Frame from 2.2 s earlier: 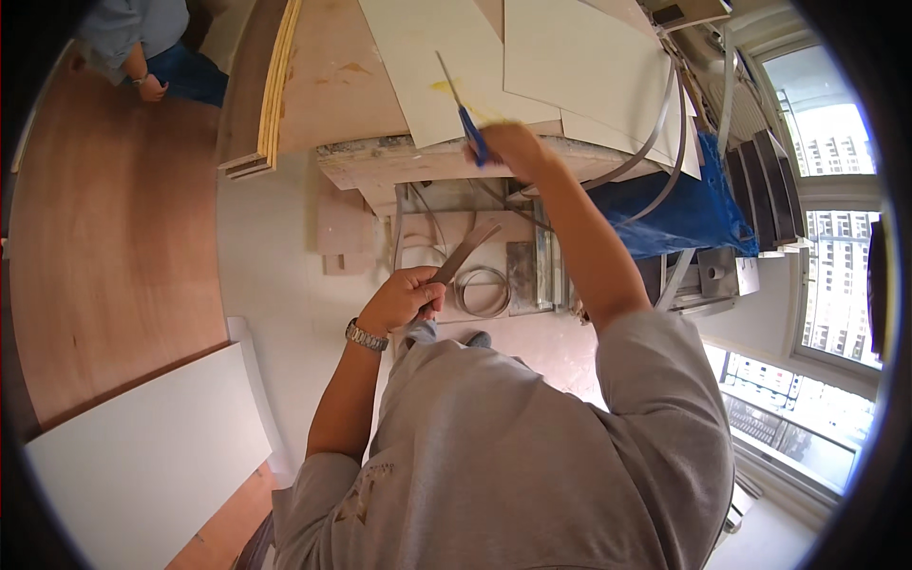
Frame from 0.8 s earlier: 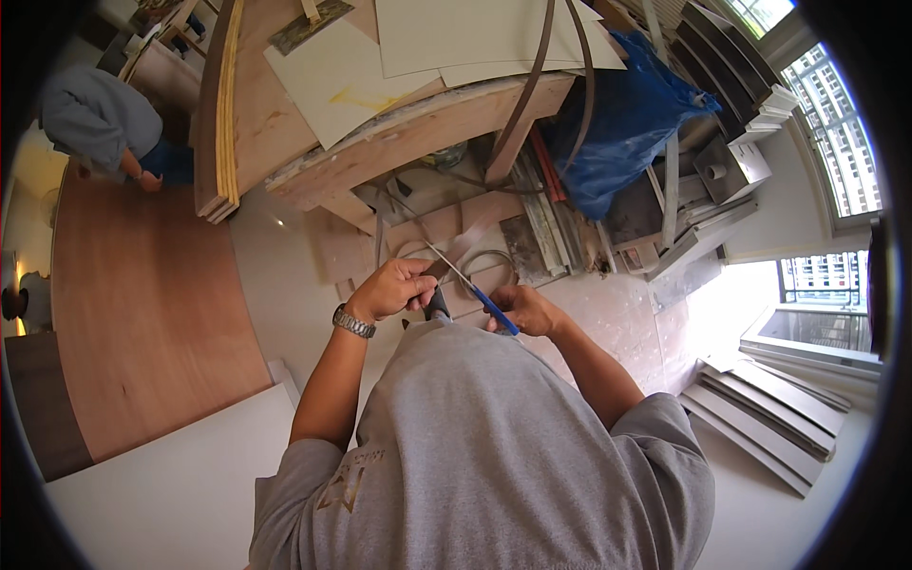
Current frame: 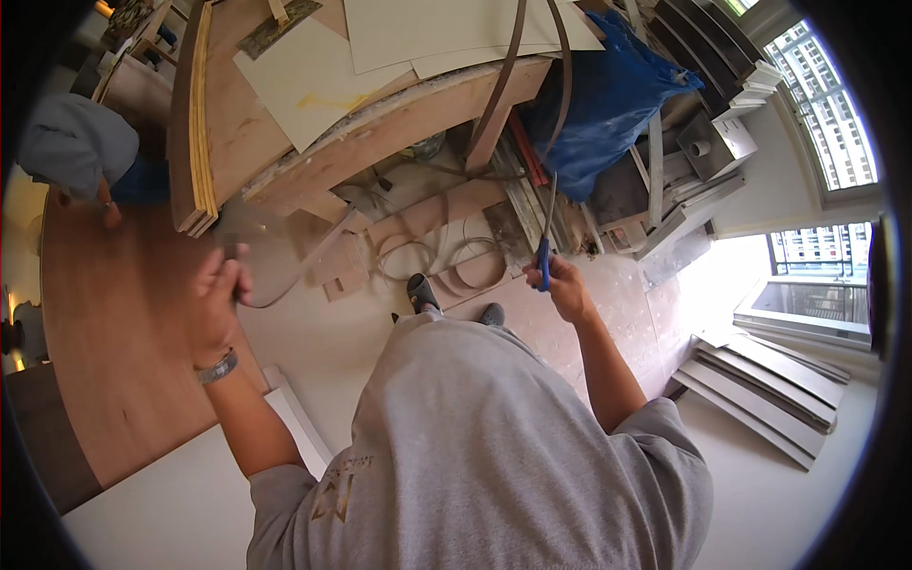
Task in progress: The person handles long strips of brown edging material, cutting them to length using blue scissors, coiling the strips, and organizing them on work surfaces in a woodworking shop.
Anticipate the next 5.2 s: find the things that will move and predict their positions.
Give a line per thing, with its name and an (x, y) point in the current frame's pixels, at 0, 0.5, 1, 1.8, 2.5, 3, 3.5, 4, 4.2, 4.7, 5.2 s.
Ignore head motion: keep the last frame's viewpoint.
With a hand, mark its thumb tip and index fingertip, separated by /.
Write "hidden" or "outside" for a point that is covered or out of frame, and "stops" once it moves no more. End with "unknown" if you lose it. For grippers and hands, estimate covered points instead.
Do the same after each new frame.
blue-handled scissors: (546, 248) (388, 164) (266, 97) stops
long brown edging strip: (292, 281) (330, 262) (306, 306) (551, 202) (486, 261) (421, 239) (323, 188) (263, 156) (271, 126) (297, 80) (297, 64)
left hand: (242, 262)/(253, 252) (342, 321)/(353, 316) (291, 286)/(300, 278) (376, 281)/(371, 273) (212, 342)/(204, 327) (170, 370)/(170, 367) (143, 386)/(147, 383) (139, 397)/(146, 397) (138, 391)/(143, 388) (124, 345)/(131, 344) (133, 307)/(141, 307)
right hand: (529, 273)/(526, 265) (388, 176)/(397, 170) (306, 241)/(282, 231) (750, 147)/(739, 137) (734, 213)/(728, 205) (755, 199)/(756, 193) (745, 117)/(743, 114) (632, 7)/(621, 2) outside outside outside

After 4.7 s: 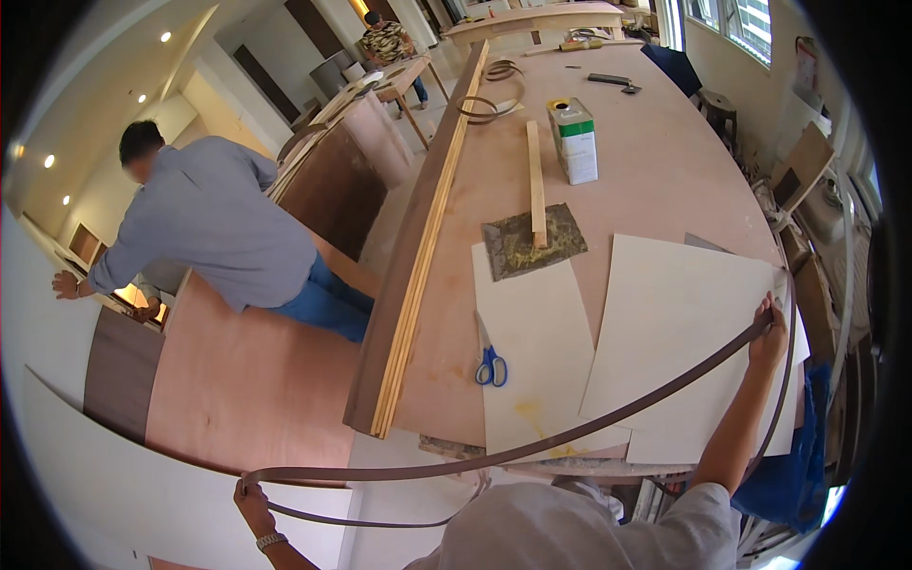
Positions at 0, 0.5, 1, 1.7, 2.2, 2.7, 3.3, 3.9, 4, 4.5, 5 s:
long brown edging strip: (520, 452) (531, 422) (525, 439) (501, 546) (525, 553) (546, 557) (618, 554) (658, 533) (687, 497) (690, 326) (693, 410)
left hand: (249, 477)/(256, 484) (272, 462)/(280, 469) (287, 477)/(298, 487) (307, 515)/(315, 523) (322, 518)/(331, 524) (344, 518)/(348, 513) (351, 520)/(350, 518) (314, 477)/(318, 468) (329, 483)/(337, 471) (699, 333)/(696, 342) (710, 356)/(707, 357)
right hand: (775, 307)/(771, 296) (767, 283)/(760, 276) (771, 315)/(768, 300) (800, 464)/(803, 439) (778, 490)/(785, 469) (758, 506)/(774, 487) unknown

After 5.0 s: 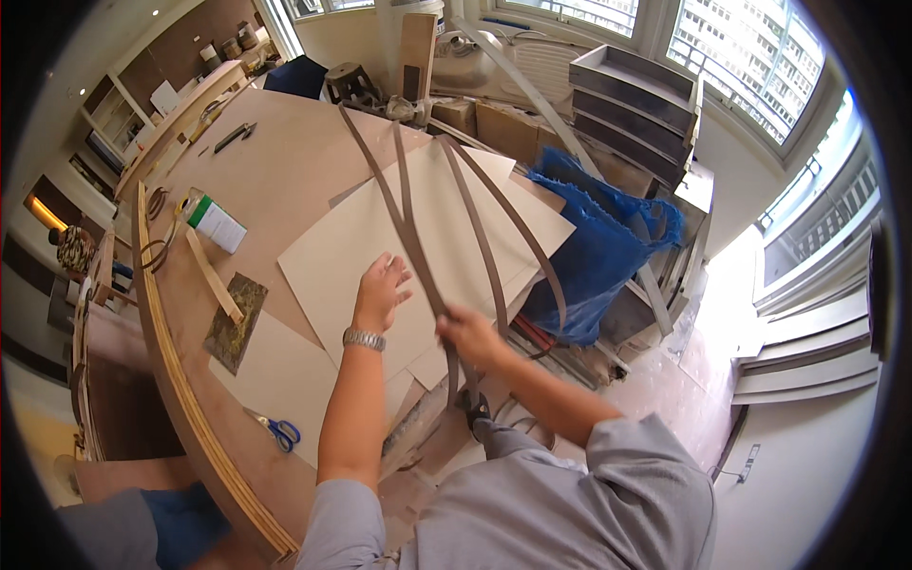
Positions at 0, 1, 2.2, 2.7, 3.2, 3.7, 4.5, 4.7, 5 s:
long brown edging strip: (436, 302) (463, 258) stops
loose coil of brown edging: hidden (534, 434) (534, 434) (523, 440) (550, 443) (569, 483) (460, 518) (435, 564) outside
left hand: (396, 260)/(402, 261) (410, 556)/(411, 549) (556, 467)/(549, 462) (547, 445)/(543, 447) (558, 471)/(554, 468) (563, 511)/(555, 501) outside outside outside
right hand: (440, 318)/(436, 321) (582, 327)/(582, 318) (632, 466)/(613, 471) (649, 474)/(627, 476) (616, 465)/(605, 468) (574, 458)/(558, 462) (543, 463)/(529, 472) (472, 552)/(482, 549) outside/(483, 569)

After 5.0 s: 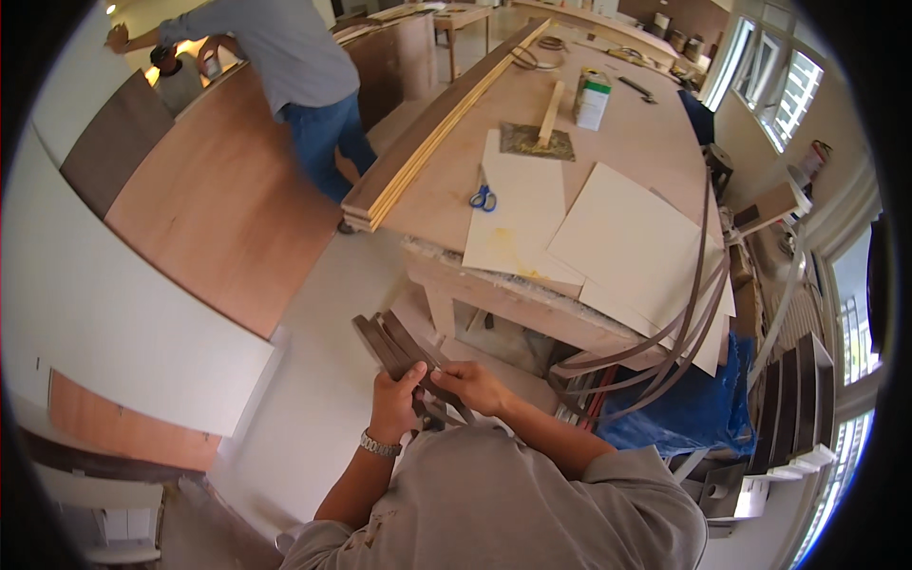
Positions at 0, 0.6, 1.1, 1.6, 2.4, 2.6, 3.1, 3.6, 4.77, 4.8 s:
loose coil of brown edging: (403, 359) (337, 354) (322, 347) (332, 400) (326, 427) (334, 473) (346, 490) (322, 470) (250, 382) (246, 375)
left hand: (421, 365)/(423, 368) (344, 355)/(347, 359) (326, 352)/(331, 350) (317, 390)/(318, 384) (334, 450)/(333, 447) (375, 485)/(369, 486) (363, 493)/(365, 498) (355, 490)/(353, 495) (257, 398)/(256, 399) (253, 394)/(251, 395)
right hand: (435, 374)/(436, 387) (371, 364)/(370, 361) (389, 332)/(388, 337) (526, 395)/(526, 395) (539, 405)/(543, 402) (528, 385)/(536, 386) (430, 342)/(443, 342) (447, 338)/(449, 332) (371, 330)/(382, 333) (368, 330)/(379, 335)

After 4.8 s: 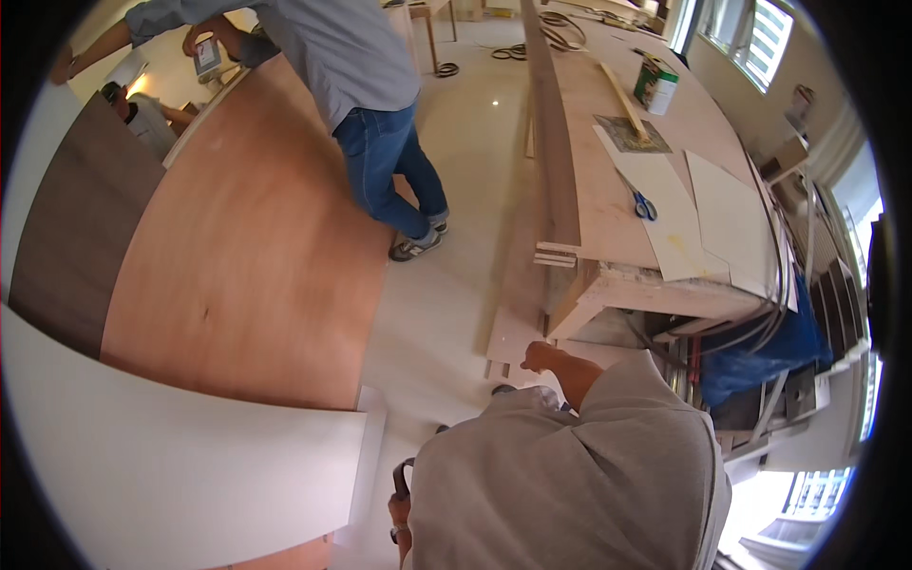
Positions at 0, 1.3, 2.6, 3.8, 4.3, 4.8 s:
blue-handled scissors: (638, 199) (649, 209) (643, 146) (505, 4) (470, 12) (470, 13)
loose coil of brown edging: (402, 477) (431, 228) (452, 102) (453, 35) (461, 7) (457, 13)
left hand: (414, 492)/(409, 492) (419, 231)/(421, 229) (450, 97)/(449, 98) (455, 36)/(452, 38) (461, 9)/(459, 9) (460, 11)/(457, 13)
right hand: (521, 367)/(533, 368) (650, 219)/(669, 219) (638, 155)/(642, 165) (499, 8)/(502, 9) (466, 6)/(463, 10) (465, 12)/(464, 13)

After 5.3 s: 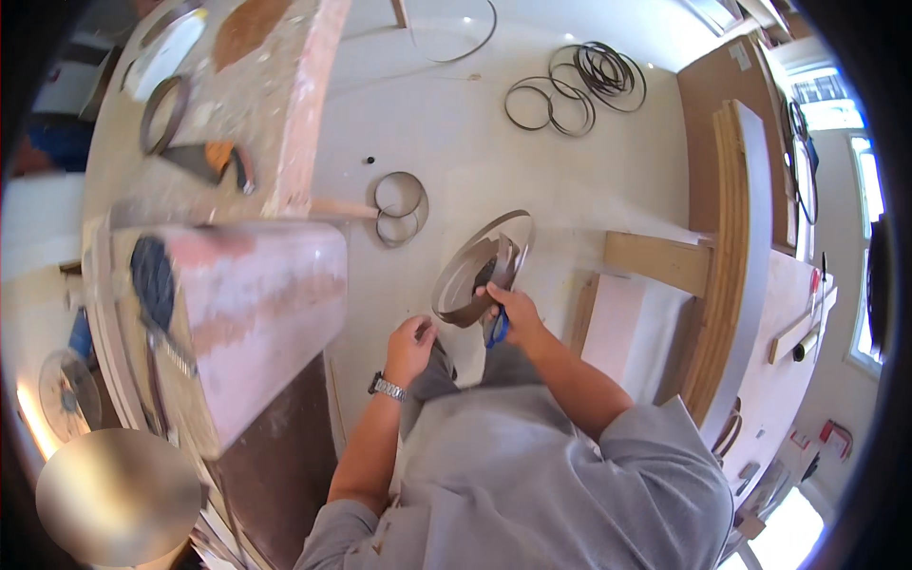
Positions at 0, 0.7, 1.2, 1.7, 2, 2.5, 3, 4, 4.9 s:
blue-handled scissors: (500, 313) (502, 280) (489, 287) (514, 306) (549, 294) (544, 250) (550, 231) (543, 244) (536, 236)
loose coil of brown edging: (482, 269) (489, 243) (487, 239) (499, 257) (528, 234) (512, 230) (505, 213) (524, 226) (495, 215)
tight coil of brown edging: (399, 208) (399, 204) (416, 217) (434, 140) (314, 59) (130, 253) (259, 308) (182, 228) (129, 320)
left hand: (434, 330)/(428, 322) (433, 221)/(411, 204) (429, 236)/(425, 232) (430, 194)/(416, 185) (312, 139)/(298, 132) (186, 307)/(164, 279) (299, 350)/(277, 350) (232, 295)/(224, 296) (183, 364)/(174, 352)
right hand: (490, 285)/(485, 291) (496, 272)/(491, 276) (483, 266)/(481, 268) (509, 275)/(507, 279) (548, 255)/(541, 261) (532, 212)/(530, 220) (532, 204)/(532, 208) (532, 216)/(531, 224) (517, 201)/(517, 210)

